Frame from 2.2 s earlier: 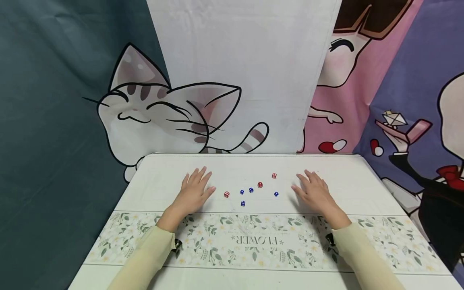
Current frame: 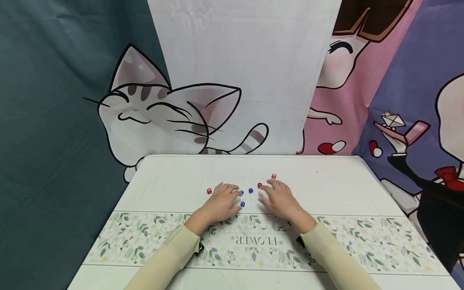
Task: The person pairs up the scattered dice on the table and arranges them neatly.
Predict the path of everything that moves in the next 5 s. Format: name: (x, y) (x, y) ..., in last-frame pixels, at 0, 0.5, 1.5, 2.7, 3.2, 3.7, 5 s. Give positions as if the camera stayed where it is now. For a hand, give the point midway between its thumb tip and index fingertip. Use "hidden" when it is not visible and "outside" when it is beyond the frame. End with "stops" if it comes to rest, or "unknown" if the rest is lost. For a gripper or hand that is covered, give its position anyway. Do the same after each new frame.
blue die: (242, 205) (242, 205) (243, 204) (244, 210) (245, 218) (246, 226) (247, 229)
left hand: (241, 202) (242, 203) (241, 204) (241, 212) (243, 219) (244, 226) (245, 230)
right hand: (260, 194) (253, 198) (244, 205) (244, 214) (246, 222) (248, 229) (251, 197)

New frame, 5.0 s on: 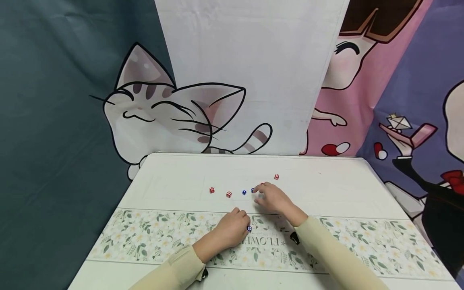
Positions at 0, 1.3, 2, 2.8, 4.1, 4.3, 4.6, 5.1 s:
blue die: (253, 190) (253, 192) (257, 206) (258, 220) (255, 229) stops
left hand: (247, 230) (247, 230) (248, 231) (248, 231) (248, 230) (248, 231) (248, 232) (245, 219)
right hand: (254, 197) (252, 196) (256, 209) (258, 223) (255, 231) stops

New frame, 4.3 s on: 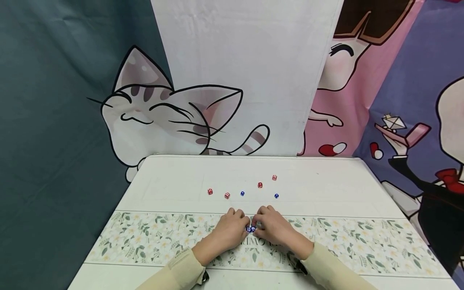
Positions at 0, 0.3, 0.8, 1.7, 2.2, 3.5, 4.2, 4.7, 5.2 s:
small blue die: (242, 193) (242, 193) (242, 193) (242, 193) (242, 193) (246, 209) (246, 215) stops
left hand: (247, 231) (246, 232) (243, 220) (240, 192) (241, 195) (244, 210) (244, 216) (247, 220) (247, 220)

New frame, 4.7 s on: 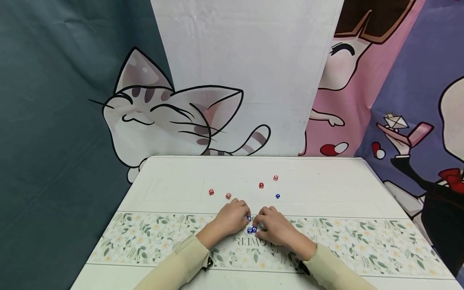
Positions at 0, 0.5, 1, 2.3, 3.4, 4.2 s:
small blue die: (278, 196) (278, 196) hidden (278, 197) (268, 207) (260, 215)

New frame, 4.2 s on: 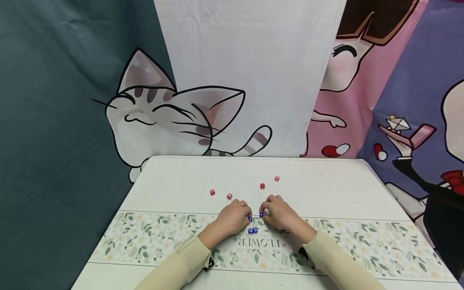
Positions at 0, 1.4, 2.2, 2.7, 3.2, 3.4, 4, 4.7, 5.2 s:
red die: (230, 197) (230, 197) (230, 196) (230, 197) (238, 203) (242, 205) (250, 208) stops
left hand: (249, 221) (249, 222) (229, 198) (228, 199) (236, 206) (240, 208) (247, 211) stops
right hand: (262, 218) (256, 222) (255, 222) (255, 222) (255, 222) (255, 223) (255, 222) (257, 216) (264, 191)

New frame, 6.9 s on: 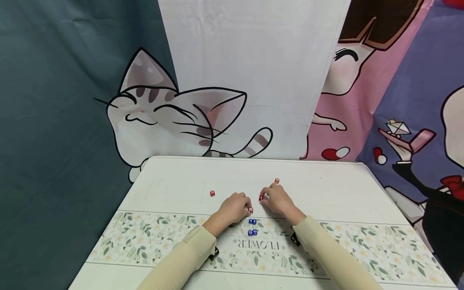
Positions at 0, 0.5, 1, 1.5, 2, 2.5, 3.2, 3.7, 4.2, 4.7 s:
red die: (262, 198) (259, 205) (256, 210) stops
red die: (212, 193) (212, 193) (212, 193) (212, 193) (212, 193) (212, 193) (212, 194) (216, 194) (224, 195) (232, 196)
left hand: (250, 213) (250, 213) (251, 213) (251, 213) (233, 194) (215, 193) (210, 196) (214, 197) (222, 198) (230, 200)
right hand: (261, 202) (258, 209) (254, 213) stops

